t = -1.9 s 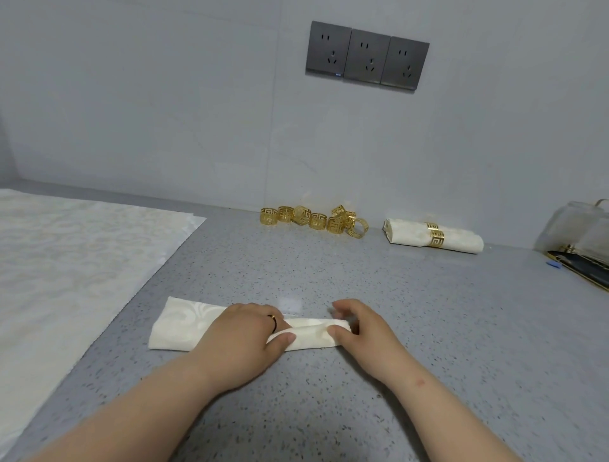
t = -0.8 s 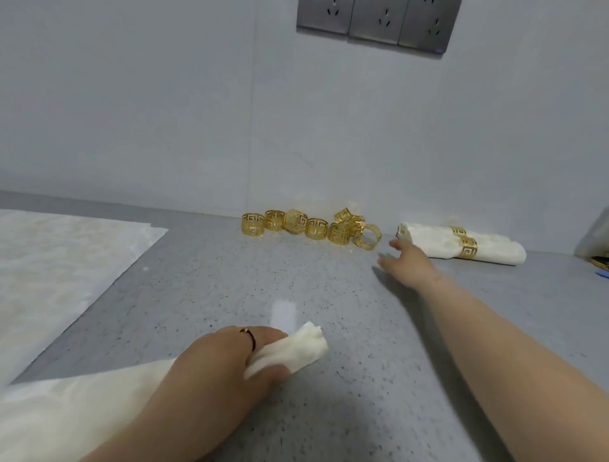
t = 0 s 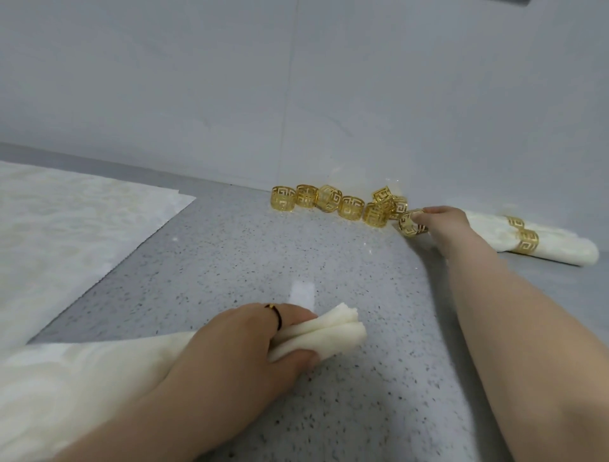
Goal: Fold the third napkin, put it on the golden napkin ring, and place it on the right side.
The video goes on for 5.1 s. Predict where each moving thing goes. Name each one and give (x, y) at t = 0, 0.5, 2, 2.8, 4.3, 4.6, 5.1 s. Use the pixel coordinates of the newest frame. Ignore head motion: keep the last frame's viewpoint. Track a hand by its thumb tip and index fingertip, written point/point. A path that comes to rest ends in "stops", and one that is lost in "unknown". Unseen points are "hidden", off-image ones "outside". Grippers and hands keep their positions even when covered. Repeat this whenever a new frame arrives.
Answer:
white patterned cloth napkin: (171, 371) (176, 366) (189, 423) (172, 412) (284, 374) (293, 386) (293, 426)
golden napkin ring: (412, 224) (413, 301) (370, 359) (336, 374) (296, 366) (303, 386) (314, 405)
left hand: (324, 368)/(348, 312) (322, 337)/(329, 301) (370, 387)/(370, 381) (389, 421)/(372, 327) (325, 405)/(308, 345) outside/(323, 347) outside/(270, 343)
right hand: (409, 215)/(418, 211) (409, 305)/(404, 286) (347, 390)/(373, 318) (360, 367)/(369, 370) (426, 352)/(420, 368) (441, 341)/(431, 353) (283, 432)/(272, 324)

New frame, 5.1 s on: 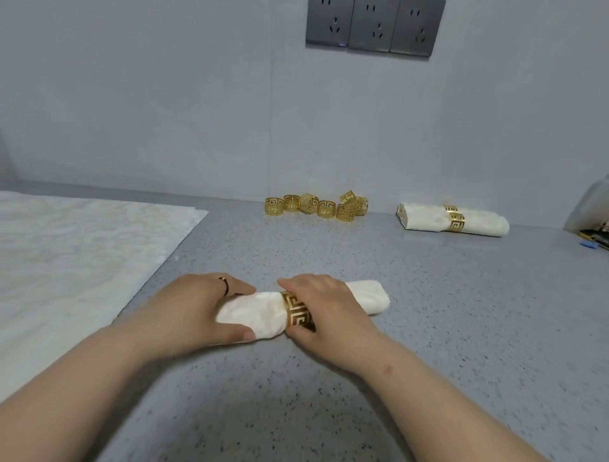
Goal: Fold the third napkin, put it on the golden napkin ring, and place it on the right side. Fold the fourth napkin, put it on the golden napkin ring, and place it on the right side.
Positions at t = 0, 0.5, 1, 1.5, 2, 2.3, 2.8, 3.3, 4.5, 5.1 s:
white patterned cloth napkin: (284, 311) (286, 315) (291, 313) (288, 314) (297, 315) (377, 289) (470, 263) (460, 231) (466, 232) (466, 232)
golden napkin ring: (296, 311) (301, 314) (304, 312) (301, 314) (301, 315) (380, 291) (471, 264) (457, 230) (469, 233) (469, 233)
left hand: (254, 340)/(269, 279) (254, 328)/(258, 304) (255, 336)/(266, 298) (248, 346)/(245, 284) (248, 345)/(254, 297) (316, 326)/(296, 259) (392, 281)/(378, 262) (381, 280)/(381, 263) (371, 269)/(368, 269) (183, 306)/(170, 342)
right hand: (279, 318)/(270, 268) (281, 322)/(273, 281) (312, 311)/(307, 289) (293, 329)/(287, 294) (297, 320)/(290, 285) (366, 316)/(362, 282) (468, 261)/(457, 244) (468, 231)/(460, 223) (406, 273)/(397, 263) (365, 321)/(358, 310)

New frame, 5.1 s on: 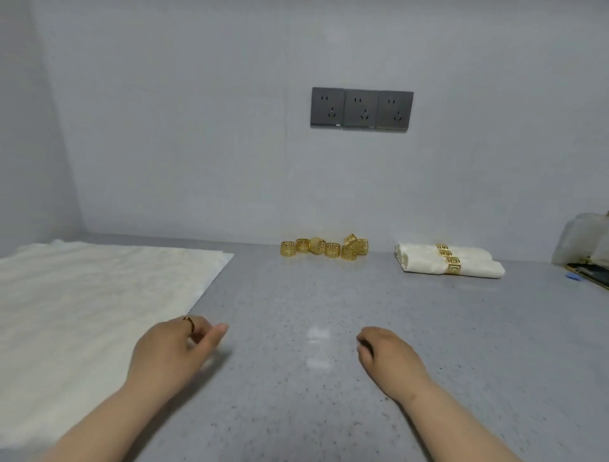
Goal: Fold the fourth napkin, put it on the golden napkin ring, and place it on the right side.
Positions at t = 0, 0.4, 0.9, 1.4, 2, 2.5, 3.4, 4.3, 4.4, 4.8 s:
white patterned cloth napkin: (81, 305) (81, 305) (12, 335) (68, 370) (152, 358) (216, 360) (244, 383) (320, 418) (321, 403) (309, 358)
left hand: (225, 318)/(217, 342) (134, 376)/(129, 367) (115, 350)/(95, 386) (278, 330)/(263, 358) (248, 373)/(251, 342) (262, 400)/(275, 338) outside/(265, 449) (185, 362)/(170, 368) (189, 348)/(182, 351) (196, 310)/(193, 308)
right hand: (358, 335)/(354, 328) (355, 337)/(352, 327) (358, 337)/(354, 326) (351, 338)/(353, 308) (334, 371)/(323, 365) (419, 412)/(396, 390) (424, 347)/(423, 360) (507, 354)/(513, 375) (490, 346)/(494, 361) (449, 313)/(451, 322)

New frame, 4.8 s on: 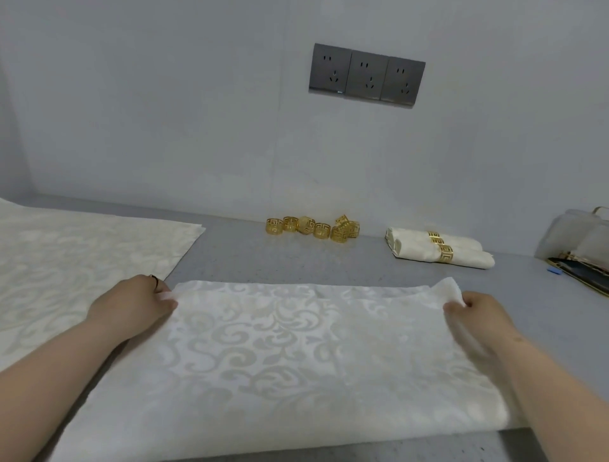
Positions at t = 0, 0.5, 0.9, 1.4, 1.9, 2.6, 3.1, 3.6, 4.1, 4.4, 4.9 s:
white patterned cloth napkin: (304, 352) (298, 335) (298, 332) (305, 325) (326, 338) (319, 333) (318, 326) (308, 320) (309, 326) (308, 323) (320, 326)
left hand: (171, 291)/(167, 288) (182, 283)/(168, 289) (189, 273)/(176, 277) (285, 376)/(311, 322) (308, 396)/(319, 332) (337, 379)/(328, 331) (319, 354)/(337, 319) (306, 364)/(329, 321) (317, 352)/(318, 383) (305, 322)/(312, 379) (312, 353)/(310, 314)
right hand: (450, 305)/(454, 316) (426, 292)/(430, 304) (424, 288)/(429, 298) (432, 301)/(438, 304) (476, 324)/(473, 332) (463, 321)/(462, 322) (407, 276)/(417, 287) (324, 279)/(326, 280) (326, 279)/(329, 280) (330, 272)/(328, 277) (318, 321)/(316, 325)

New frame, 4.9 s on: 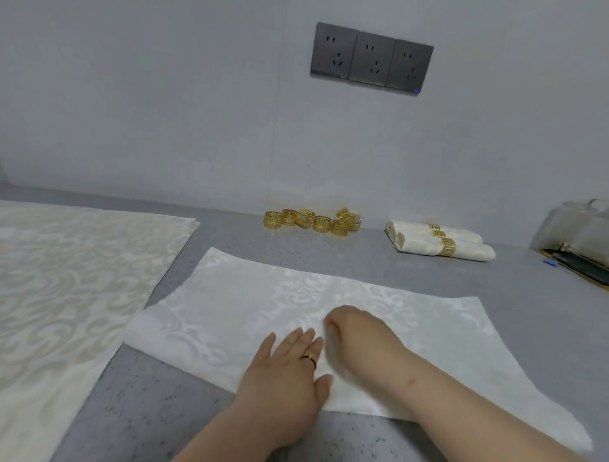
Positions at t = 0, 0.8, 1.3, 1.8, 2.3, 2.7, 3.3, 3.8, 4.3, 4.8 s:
white patterned cloth napkin: (333, 329) (339, 329) (334, 342) (304, 394) (366, 413) (397, 366) (407, 363) (410, 365) (386, 350) (396, 363)
left hand: (328, 360)/(323, 317) (173, 328)/(147, 320) (143, 314)/(121, 319) (193, 237)/(194, 257) (370, 415)/(339, 430) (288, 415)/(317, 378) (323, 444)/(336, 439) (402, 403)/(372, 339) (390, 433)/(368, 341) (350, 362)/(342, 325)
right hand: (331, 323)/(328, 327) (441, 356)/(447, 324) (436, 366)/(447, 333) (360, 340)/(360, 320) (321, 325)/(325, 334) (428, 309)/(420, 309) (464, 354)/(453, 355) (458, 346)/(477, 360) (445, 322)/(437, 304) (360, 345)/(355, 314)

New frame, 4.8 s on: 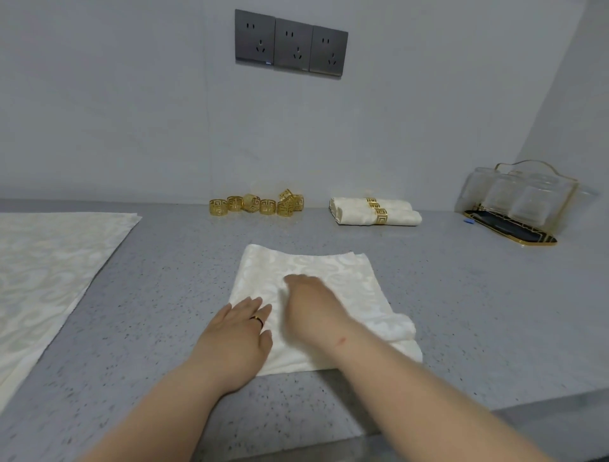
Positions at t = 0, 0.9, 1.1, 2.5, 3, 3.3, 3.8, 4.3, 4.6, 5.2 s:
white patterned cloth napkin: (314, 305) (314, 305) (314, 305) (262, 307) (248, 297) (250, 298) (258, 296) (255, 289) (257, 291) (256, 286)
left hand: (275, 313)/(274, 287) (272, 284)/(256, 263) (273, 271)/(259, 254) (230, 363)/(241, 339) (204, 330)/(207, 348) (201, 331)/(189, 365) (196, 307)/(161, 325) (198, 303)/(176, 302) (193, 322)/(185, 332) (187, 329)/(204, 288)
right hand: (288, 301)/(286, 277) (348, 311)/(357, 287) (348, 310)/(356, 286) (267, 370)/(265, 327) (257, 330)/(256, 319) (320, 314)/(323, 333) (328, 302)/(348, 310) (320, 296)/(324, 303) (332, 307)/(331, 282) (323, 307)/(308, 288)

